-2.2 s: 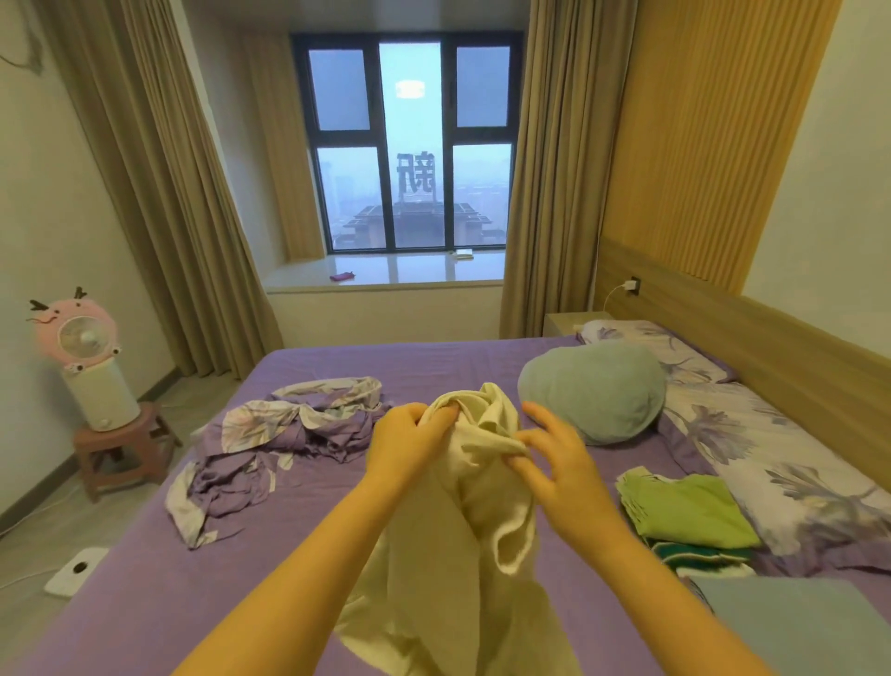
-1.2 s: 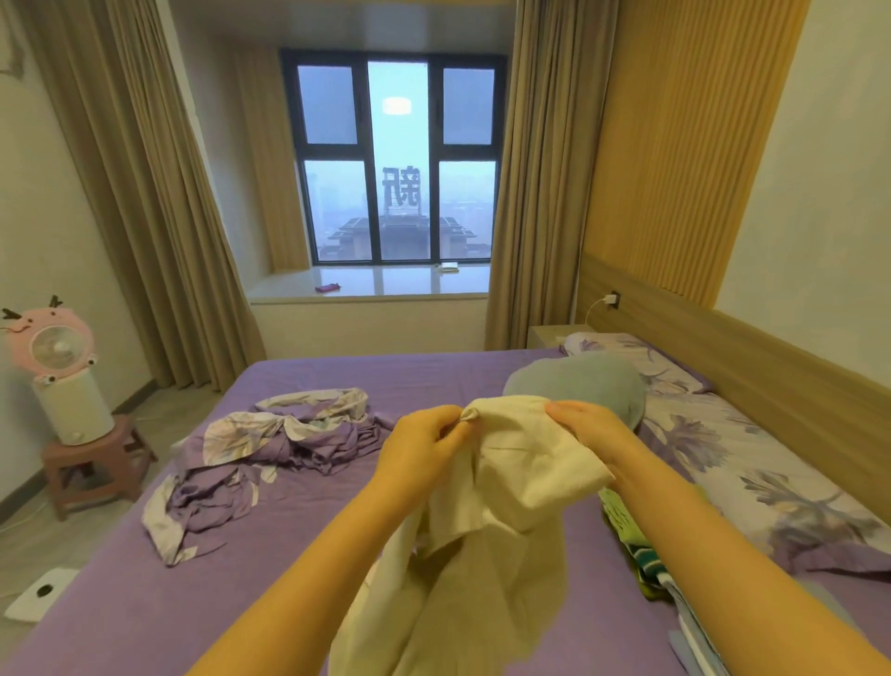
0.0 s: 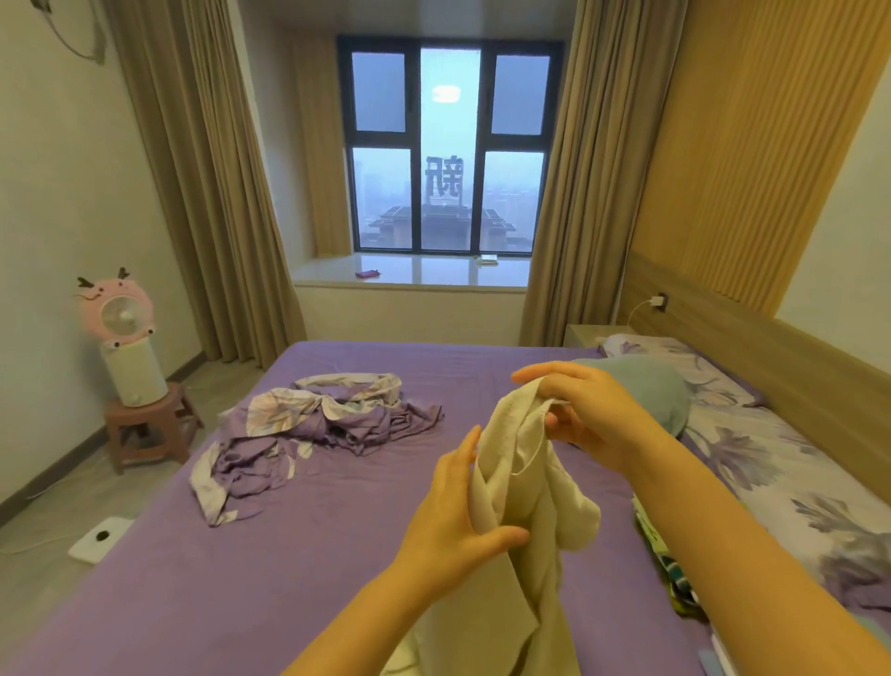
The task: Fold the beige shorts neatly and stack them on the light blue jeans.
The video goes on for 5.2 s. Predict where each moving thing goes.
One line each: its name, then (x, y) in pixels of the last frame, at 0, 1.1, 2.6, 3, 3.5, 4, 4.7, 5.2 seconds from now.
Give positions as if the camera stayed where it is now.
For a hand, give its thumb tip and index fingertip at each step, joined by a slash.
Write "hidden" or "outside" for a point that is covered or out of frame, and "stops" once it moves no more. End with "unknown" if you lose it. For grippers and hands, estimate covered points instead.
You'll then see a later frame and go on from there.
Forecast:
beige shorts: (512, 557) (526, 512) (489, 532) (487, 548) (491, 549) (484, 575) (511, 631) (511, 596)
left hand: (524, 525)/(479, 422) (441, 447)/(421, 396) (464, 451)/(447, 450) (475, 428)/(481, 456) (517, 458)/(515, 450) (428, 490)/(393, 490) (362, 522)/(362, 533) (392, 514)/(385, 487)
right hand: (533, 390)/(508, 379) (540, 373)/(537, 382) (518, 447)/(516, 449) (516, 465)/(531, 484) (543, 452)/(531, 390) (519, 430)/(528, 441) (571, 494)/(581, 505) (574, 482)/(594, 489)

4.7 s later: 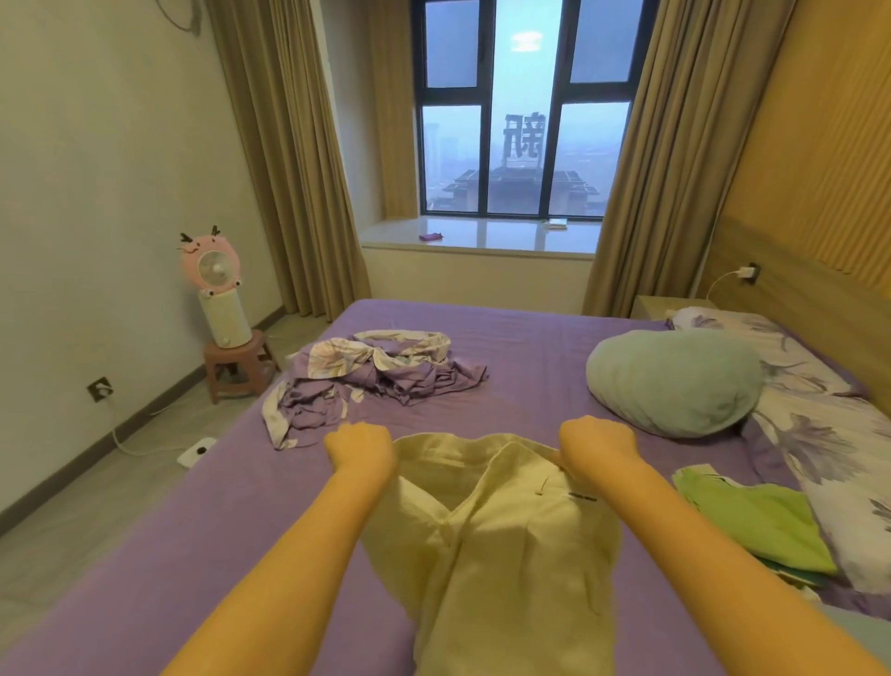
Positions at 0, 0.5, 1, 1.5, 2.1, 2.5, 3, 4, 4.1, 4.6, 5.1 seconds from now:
beige shorts: (494, 557) (495, 526) (476, 572) (455, 609) (459, 658) (463, 630) (460, 671) stops
left hand: (373, 447)/(373, 457) (393, 441)/(391, 418) (356, 460)/(353, 464) (403, 505)/(395, 514) (472, 580)/(447, 575) (464, 537)/(469, 538) (462, 599)/(463, 613) (466, 625)/(468, 611) (462, 636)/(465, 619) (467, 602)/(471, 607) (473, 553)/(469, 562)
right hand: (571, 446)/(578, 456) (576, 435)/(594, 443) (547, 480)/(548, 484) (529, 526)/(519, 527) (470, 620)/(486, 603) (507, 545)/(507, 553) (480, 618)/(482, 586) (470, 654)/(486, 631) (469, 654)/(487, 632) (469, 664)/(467, 637) outside/(459, 657)

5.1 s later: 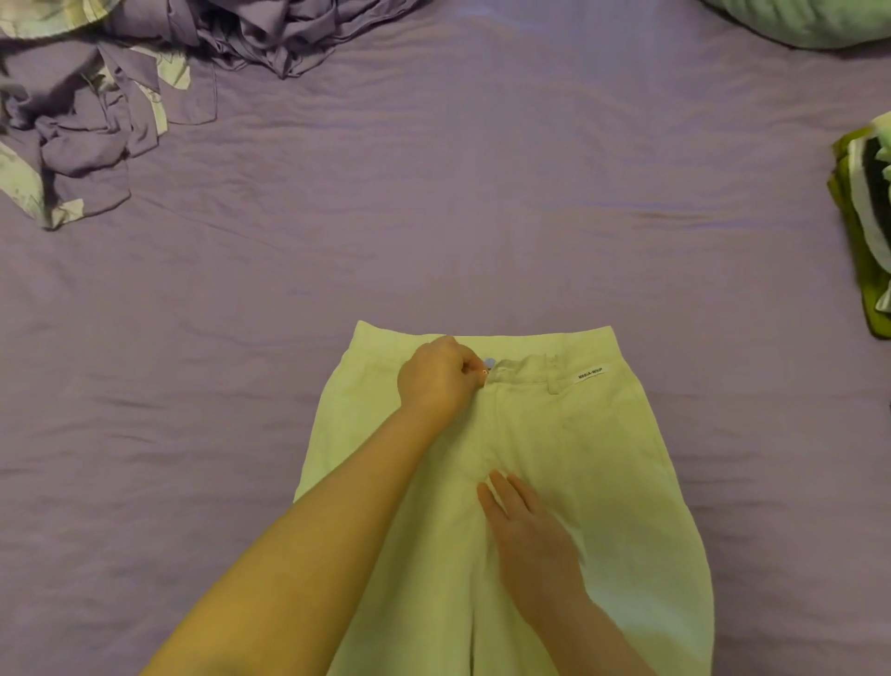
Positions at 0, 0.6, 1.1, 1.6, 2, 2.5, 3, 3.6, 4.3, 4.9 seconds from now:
beige shorts: (483, 518) (483, 518) (483, 518) (483, 518) (483, 518) (483, 518) (498, 555) (504, 589) (487, 597) (496, 569)
left hand: (484, 361)/(479, 374) (527, 457)/(529, 387) (543, 473)/(539, 415) (639, 640)/(610, 566) outside/(594, 645) (325, 633)/(318, 572) (300, 619)/(307, 612) outside/(327, 585) outside (254, 622)/(242, 587)
right hand: (510, 556)/(484, 505) (563, 468)/(570, 425) (650, 540)/(682, 489) (729, 620)/(769, 560) outside/(627, 639) outside/(456, 612) outside/(388, 667) outside outside (323, 601)/(349, 525)

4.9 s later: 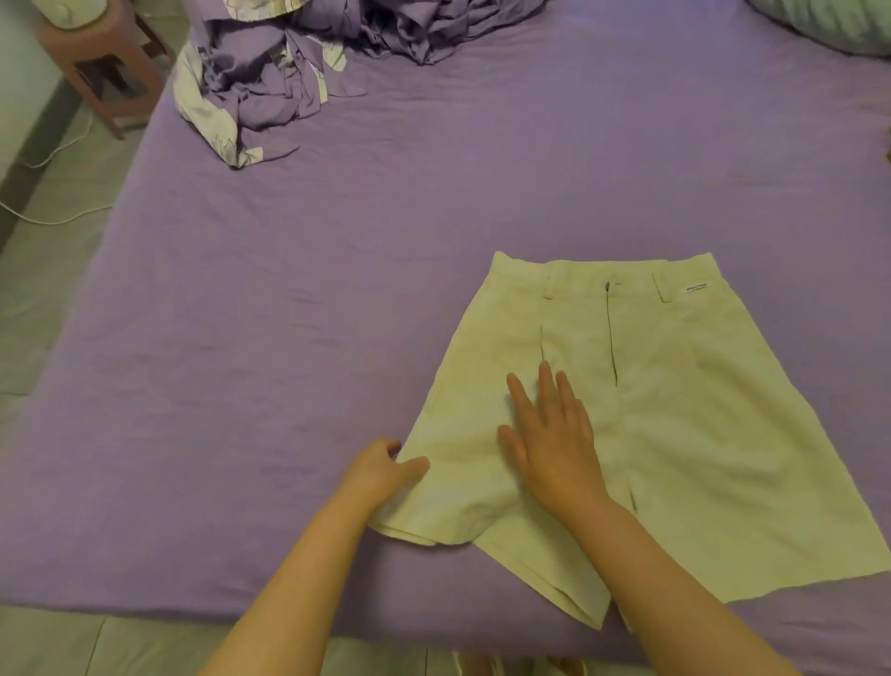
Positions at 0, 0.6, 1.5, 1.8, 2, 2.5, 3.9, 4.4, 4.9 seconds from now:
beige shorts: (624, 432) (658, 425) (728, 439) (728, 440) (719, 436) (719, 436) (811, 464) (759, 462) (721, 437)
left hand: (426, 459)/(401, 445) (519, 390)/(521, 381) (756, 322)/(728, 298) (766, 337)/(717, 295) (773, 363)/(772, 308) (665, 527)/(660, 471) (731, 573)/(688, 505) (591, 549)/(616, 533) (630, 538)/(587, 525)
right hand: (503, 423)/(514, 375) (579, 433)/(560, 404) (854, 494)/(859, 503) (864, 493)/(880, 507) (858, 535)/(845, 496) (757, 526)/(764, 483) (828, 541)/(827, 567) (748, 614)/(730, 602) (728, 557)/(713, 508)

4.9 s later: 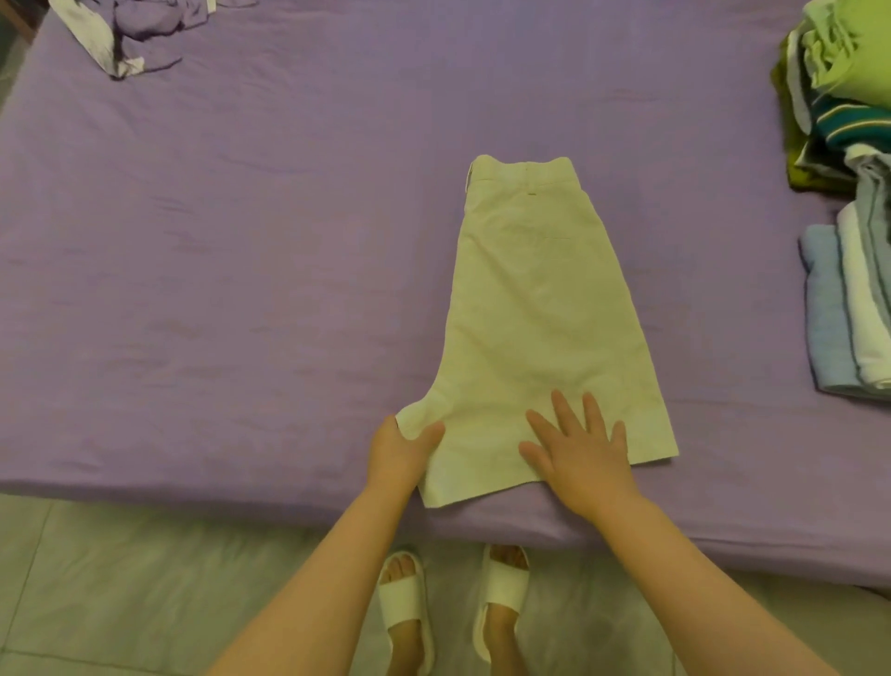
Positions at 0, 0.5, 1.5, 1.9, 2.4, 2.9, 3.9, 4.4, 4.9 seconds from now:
beige shorts: (540, 334) (523, 335) (520, 323) (522, 302) (531, 319) (533, 398) (517, 404) stops
left hand: (444, 423)/(417, 417) (414, 420)/(372, 390) (516, 275)/(509, 228) (497, 192)/(465, 157) (533, 179)/(526, 171) (530, 377)/(536, 383) (547, 385)/(529, 332) (536, 380)/(520, 331) (496, 343)/(459, 337)
right hand: (528, 439)/(532, 402) (553, 445)/(560, 423) (543, 255)/(547, 224) (547, 205)/(594, 173) (583, 201)/(594, 170) (617, 418)/(594, 387) (545, 366)/(551, 334) (558, 363)/(570, 322) (611, 376)/(641, 335)

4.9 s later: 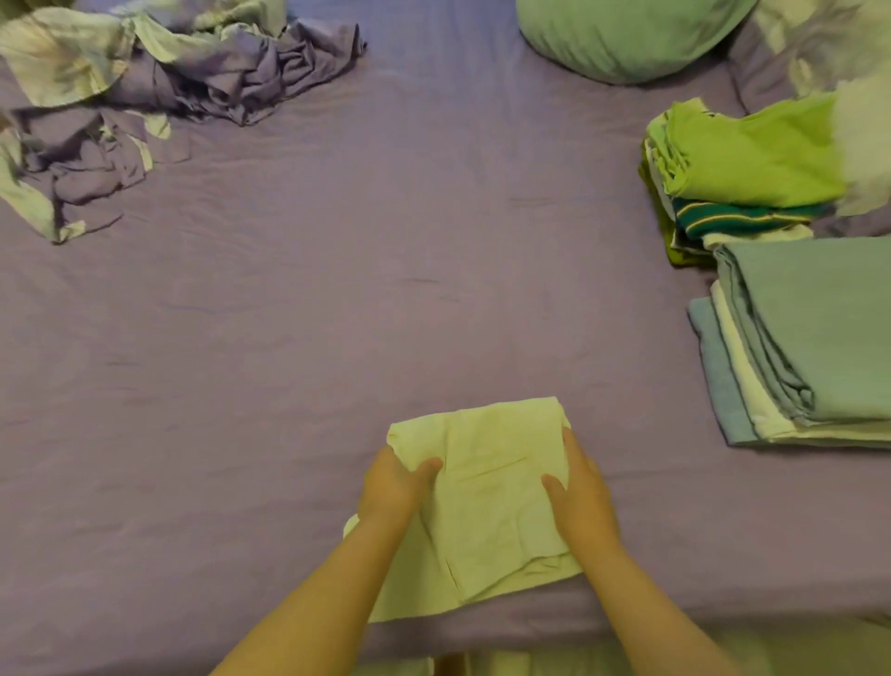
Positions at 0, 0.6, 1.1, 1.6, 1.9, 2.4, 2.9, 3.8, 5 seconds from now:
beige shorts: (476, 505) (684, 371) (787, 355) (736, 366) (714, 376) (714, 376) (714, 376) (714, 376) hidden
stack of folded shirts with lime green top: (742, 174) (742, 174) (742, 174) (742, 174) (742, 174) (742, 174) (723, 183) (746, 146) outside
left hand: (439, 456)/(407, 449) (708, 275)/(660, 244) outside/(852, 218) (878, 271)/(863, 223) outside/(857, 303) (829, 197)/(785, 170) (738, 148)/(651, 162) (755, 99)/(745, 129) outside/(864, 243)
right hand: (547, 470)/(567, 425) outside outside outside outside (873, 210)/(888, 181) (775, 164)/(802, 148) (807, 119)/(815, 110) outside

